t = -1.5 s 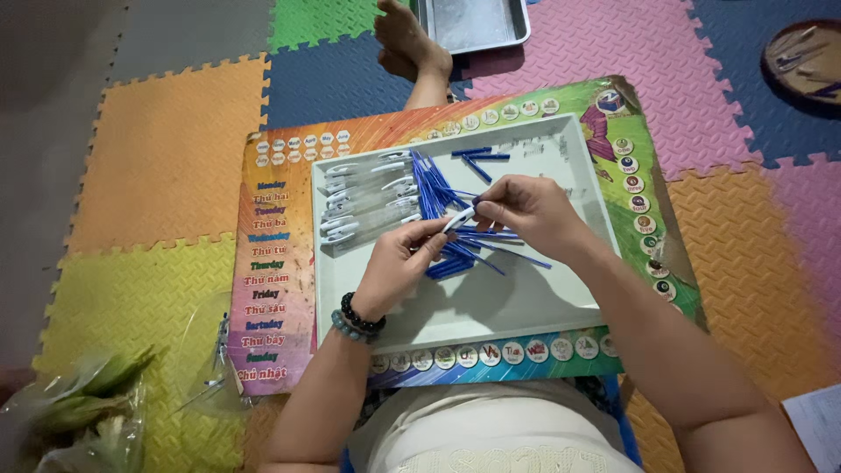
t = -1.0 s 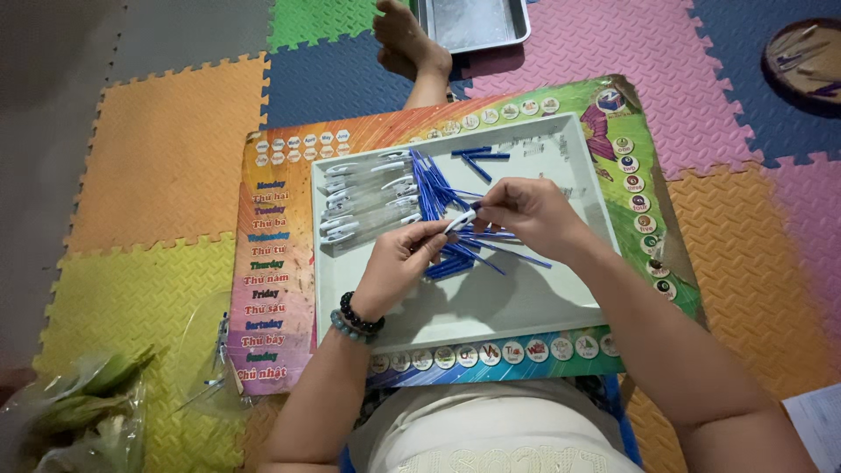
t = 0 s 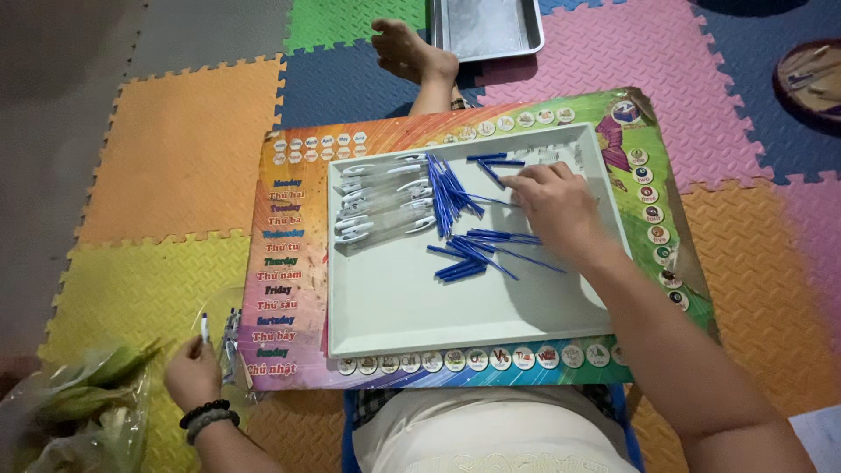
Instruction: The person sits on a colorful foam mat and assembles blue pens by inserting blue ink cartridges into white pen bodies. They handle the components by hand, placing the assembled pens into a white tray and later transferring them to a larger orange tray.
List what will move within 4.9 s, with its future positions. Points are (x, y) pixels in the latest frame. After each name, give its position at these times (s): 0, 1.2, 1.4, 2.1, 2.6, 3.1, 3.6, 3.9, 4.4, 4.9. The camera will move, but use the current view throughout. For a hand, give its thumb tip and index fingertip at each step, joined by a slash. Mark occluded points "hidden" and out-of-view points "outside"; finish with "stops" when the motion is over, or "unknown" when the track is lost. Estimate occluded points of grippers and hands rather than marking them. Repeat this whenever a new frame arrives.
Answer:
clear pen barrel with white clip: (382, 230) (382, 230) (386, 230) (429, 200) (472, 248) (465, 251) (460, 247) (469, 253) (471, 251) (453, 239)
thin blue ink refill: (489, 201) (489, 201) (489, 201) (489, 201) (489, 201) (489, 201) (494, 202) (542, 165) (515, 183) hidden
left hand: (207, 349)/(200, 341) (351, 242)/(345, 223) (352, 245)/(349, 226) (433, 204)/(435, 186) (477, 250)/(477, 216) (476, 248)/(476, 217) (463, 246)/(464, 208) (477, 257)/(479, 222) (477, 258)/(479, 222) (456, 239)/(451, 195)
right hand: (518, 197)/(504, 182) (557, 181)/(553, 175) (564, 201)/(570, 191) (535, 188)/(537, 172) (500, 213)/(505, 201) (502, 203)/(494, 201) (506, 201)/(509, 201) (523, 174)/(530, 154) (496, 210)/(518, 141) (481, 236)/(485, 229)

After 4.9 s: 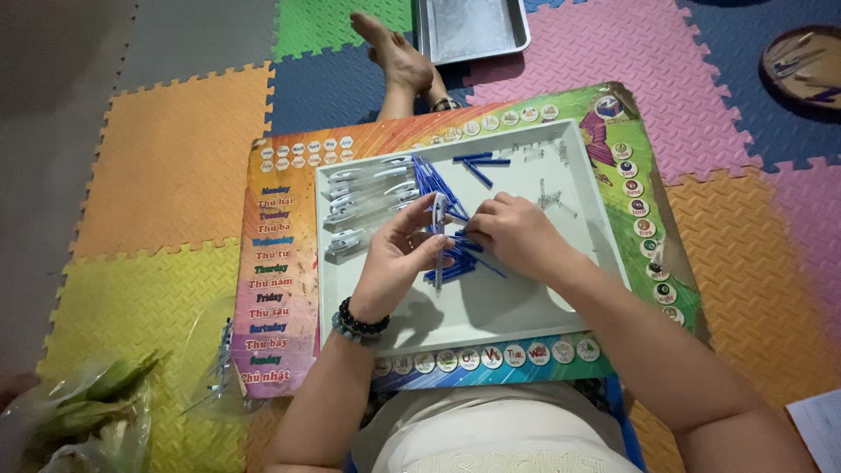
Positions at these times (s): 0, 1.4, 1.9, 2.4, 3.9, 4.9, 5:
clear pen barrel with white clip: (438, 239) (453, 257) (449, 230) (447, 231) (159, 321) hidden hidden
clear pen barrel with white clip: hidden hidden hidden (369, 236) (369, 236) (370, 236) (351, 237)
short blue pen tube: (463, 238) (484, 202) (475, 205) (476, 209) hidden hidden hidden
left hand: (442, 239)/(436, 195) (463, 254)/(466, 226) (447, 237)/(452, 219) (445, 238)/(448, 221) (173, 332)/(159, 320) (336, 259)/(339, 245) (336, 250)/(338, 233)
right hand: (469, 236)/(473, 228) (491, 188)/(494, 179) (479, 205)/(481, 203) (481, 212)/(480, 210) (544, 190)/(542, 182) (535, 175)/(534, 164) (525, 179)/(530, 167)

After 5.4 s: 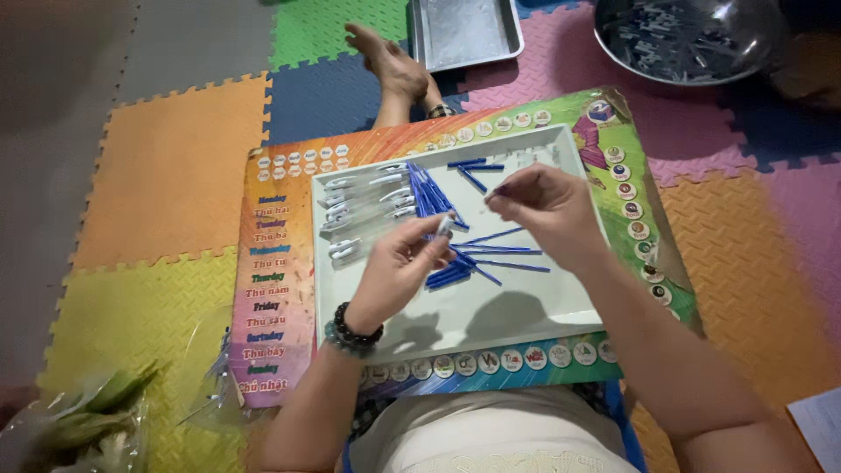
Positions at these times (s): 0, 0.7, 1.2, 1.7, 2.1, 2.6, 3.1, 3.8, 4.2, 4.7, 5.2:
clear pen barrel with white clip: (438, 240) (443, 245) (465, 251) (491, 241) (485, 240) (459, 240) (426, 248) (429, 252) (438, 270) (438, 266) (415, 232)
thin blue ink refill: (493, 236) hidden hidden hidden hidden hidden (486, 228) (474, 209) (482, 216) (471, 222) hidden
left hand: (442, 239)/(450, 214) (446, 248)/(453, 224) (201, 280)/(192, 274) (179, 417)/(198, 434) (152, 372)/(158, 362) (445, 257)/(454, 230) (428, 239)/(430, 217) (435, 251)/(440, 222) (442, 270)/(454, 243) (442, 267)/(453, 238) (415, 234)/(415, 197)
right hand: (489, 204)/(494, 191) (459, 236)/(461, 228) (474, 219)/(480, 208) (505, 202)/(506, 198) (501, 202)/(505, 194) (478, 231)/(485, 219) (511, 221)/(523, 228) (497, 198)/(493, 196) (488, 206)/(481, 207) (480, 212)/(485, 197) (461, 212)/(455, 173)

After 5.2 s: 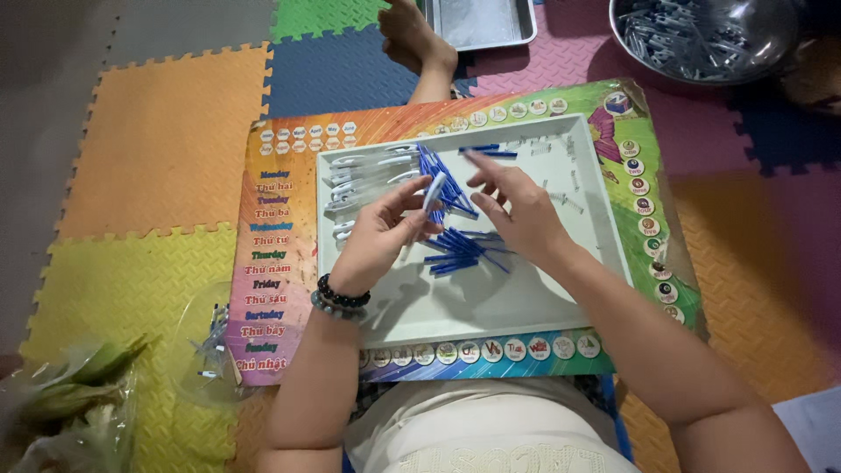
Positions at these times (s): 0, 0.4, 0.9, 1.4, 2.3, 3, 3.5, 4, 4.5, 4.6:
clear pen barrel with white clip: (426, 210) (424, 219) (452, 244) (454, 234) (457, 229) (180, 316) hidden hidden hidden hidden
short blue pen tube: hidden (463, 213) (501, 180) (487, 194) (484, 203) hidden hidden hidden hidden hidden
clear plastic container: (210, 344) (210, 344) (210, 344) (210, 344) (210, 344) (210, 344) (210, 344) (219, 342) (106, 280) (77, 191)
bunch of assembled pens: (217, 343) (217, 343) (217, 343) (217, 343) (217, 343) (217, 343) (220, 341) (223, 339) (133, 271) (100, 186)
left hand: (426, 212)/(428, 174) (423, 213)/(415, 161) (453, 240)/(466, 211) (454, 238)/(468, 215) (454, 236)/(467, 223) (183, 329)/(180, 322) (262, 237)/(254, 222) (256, 369)/(269, 362) (149, 338)/(149, 352) (101, 274)/(97, 270)
right hand: (474, 192)/(471, 151) (476, 216)/(478, 210) (506, 176)/(509, 155) (500, 183)/(493, 176) (490, 206)/(488, 200) (525, 157)/(526, 152) (534, 168)/(535, 163) (527, 168)/(528, 164) (493, 172)/(485, 161) (447, 133)/(439, 88)

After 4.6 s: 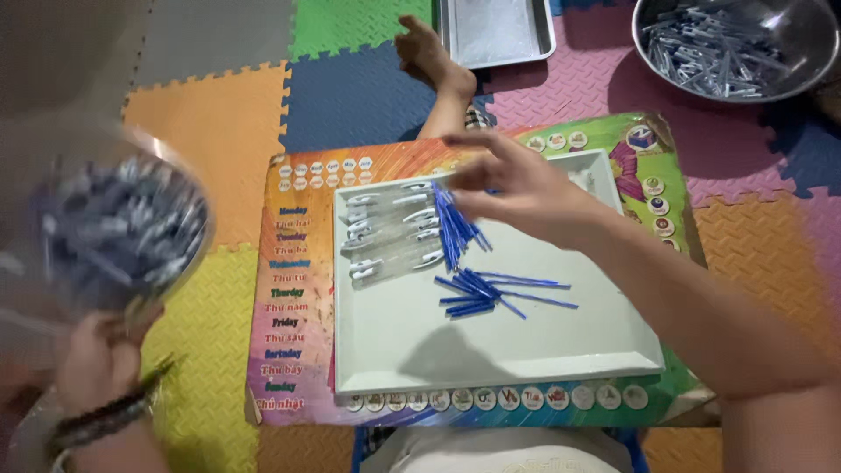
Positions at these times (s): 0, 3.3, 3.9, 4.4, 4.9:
clear pen barrel with white clip: (396, 267) (396, 267) (390, 270) (438, 247) (451, 281)
clear plastic container: (99, 236) hidden (218, 436) stops
bunch of assembled pens: (121, 230) (734, 88) stops
short blue pen tube: hidden (504, 241) (505, 273) stops
right hand: (458, 196)/(450, 143) (523, 242)/(517, 234) (594, 227)/(596, 217) (555, 244)/(562, 234) (529, 238)/(530, 232)

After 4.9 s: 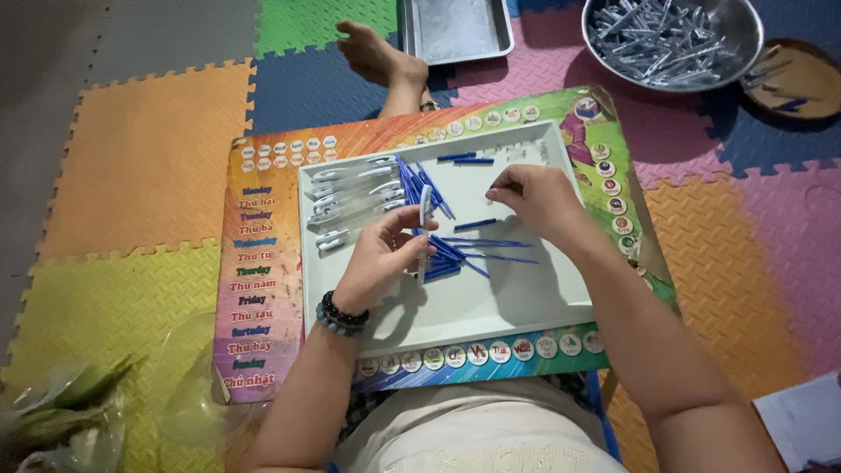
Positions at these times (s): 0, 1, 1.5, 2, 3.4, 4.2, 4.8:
clear pen barrel with white clip: (423, 233) (433, 247) (433, 247) (434, 248) (449, 246) (444, 241) (427, 235)
left hand: (427, 239)/(428, 207) (432, 255)/(443, 218) (432, 256)/(444, 217) (434, 255)/(443, 219) (445, 260)/(454, 221) (440, 255)/(446, 216) (429, 242)/(430, 203)
right hand: (495, 193)/(496, 188) (500, 190)/(503, 185) (508, 190)/(502, 185) (503, 192)/(507, 189) (467, 202)/(474, 198) (465, 205)/(462, 199) (469, 225)/(472, 218)

